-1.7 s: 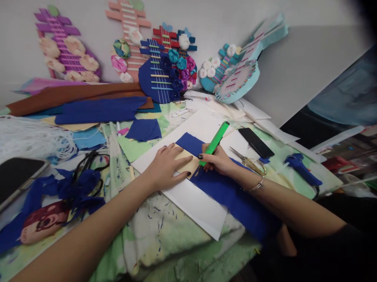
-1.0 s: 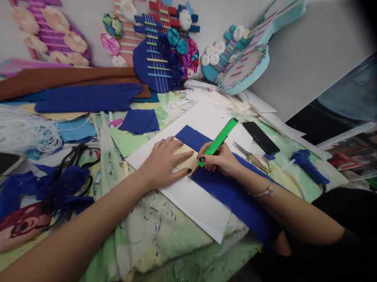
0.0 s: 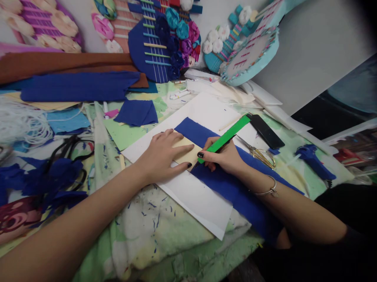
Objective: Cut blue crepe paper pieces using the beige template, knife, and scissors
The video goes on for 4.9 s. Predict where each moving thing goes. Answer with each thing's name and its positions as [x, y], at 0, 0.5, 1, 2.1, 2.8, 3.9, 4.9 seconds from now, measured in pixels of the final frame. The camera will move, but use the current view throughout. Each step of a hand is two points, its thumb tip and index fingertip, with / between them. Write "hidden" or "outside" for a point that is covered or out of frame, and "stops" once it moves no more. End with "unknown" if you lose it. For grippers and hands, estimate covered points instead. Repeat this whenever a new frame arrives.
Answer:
right hand: [197, 156]/[206, 156] [197, 156]/[206, 156] [196, 156]/[204, 156] [197, 155]/[205, 155] [199, 155]/[204, 153] [200, 152]/[205, 152] [204, 149]/[207, 150]

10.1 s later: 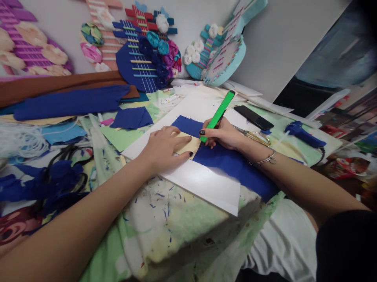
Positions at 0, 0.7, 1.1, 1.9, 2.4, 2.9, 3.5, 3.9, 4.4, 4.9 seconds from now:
green utility knife: [217, 117] [218, 117] [218, 116] [218, 116] [217, 118] [218, 116] [233, 117] [230, 115] [231, 117] [237, 108]
right hand: [200, 133]/[204, 136] [200, 134]/[204, 136] [201, 133]/[204, 136] [200, 132]/[204, 136] [200, 132]/[204, 135] [201, 128]/[205, 133] [209, 120]/[210, 111] [209, 119]/[208, 110] [211, 119]/[208, 112] [218, 113]/[214, 123]

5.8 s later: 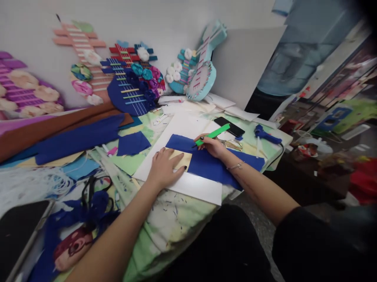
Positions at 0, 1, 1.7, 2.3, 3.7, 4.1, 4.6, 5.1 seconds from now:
green utility knife: [213, 134] [202, 127] [204, 126] [207, 132] [211, 131] [212, 130] [209, 141] [208, 144]
right hand: [200, 140]/[196, 142] [192, 131]/[186, 130] [193, 130]/[187, 131] [191, 145]/[191, 145] [195, 133]/[190, 129] [195, 136]/[193, 127] [193, 149]/[187, 143] [193, 151]/[187, 147]

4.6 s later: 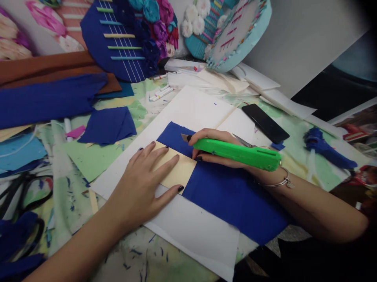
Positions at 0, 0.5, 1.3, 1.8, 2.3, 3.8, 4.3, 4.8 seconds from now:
green utility knife: [234, 152] [231, 157] [226, 140] [226, 140] [225, 140] [226, 136] [227, 135] [225, 133]
left hand: [177, 184]/[179, 158] [177, 184]/[179, 158] [178, 185]/[179, 158] [178, 185]/[179, 158] [178, 185]/[179, 158] [178, 184]/[178, 158] [179, 185]/[181, 159] [178, 184]/[187, 165]
right hand: [200, 159]/[192, 146] [199, 162]/[189, 153] [193, 170]/[204, 163] [194, 169]/[204, 163] [194, 173]/[204, 163] [197, 167]/[206, 157] [198, 166]/[206, 157] [198, 163]/[205, 153]

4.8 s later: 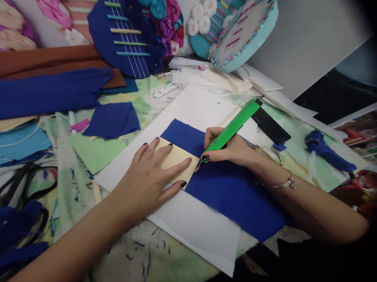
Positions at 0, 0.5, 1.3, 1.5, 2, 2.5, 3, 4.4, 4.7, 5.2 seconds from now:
green utility knife: [230, 131] [228, 129] [229, 126] [229, 126] [231, 126] [232, 123] [233, 122] [254, 119] [234, 127] [217, 116]
beige rectangular template: [173, 163] [173, 163] [173, 163] [173, 162] [173, 162] [173, 163] [173, 163] [165, 164] [127, 152] [105, 152]
left hand: [181, 179]/[190, 162] [180, 180]/[190, 161] [180, 179]/[189, 162] [181, 179]/[190, 162] [180, 179]/[189, 162] [180, 179]/[189, 162] [180, 180]/[189, 162] [165, 166]/[157, 160] [130, 152]/[133, 144] [164, 171]/[166, 152]
right hand: [202, 159]/[209, 150] [202, 154]/[210, 149] [203, 149]/[211, 146] [203, 149]/[211, 146] [204, 150]/[212, 146] [205, 146]/[214, 143] [205, 144]/[215, 141] [221, 114]/[223, 108] [224, 119]/[221, 106] [219, 123]/[236, 99]

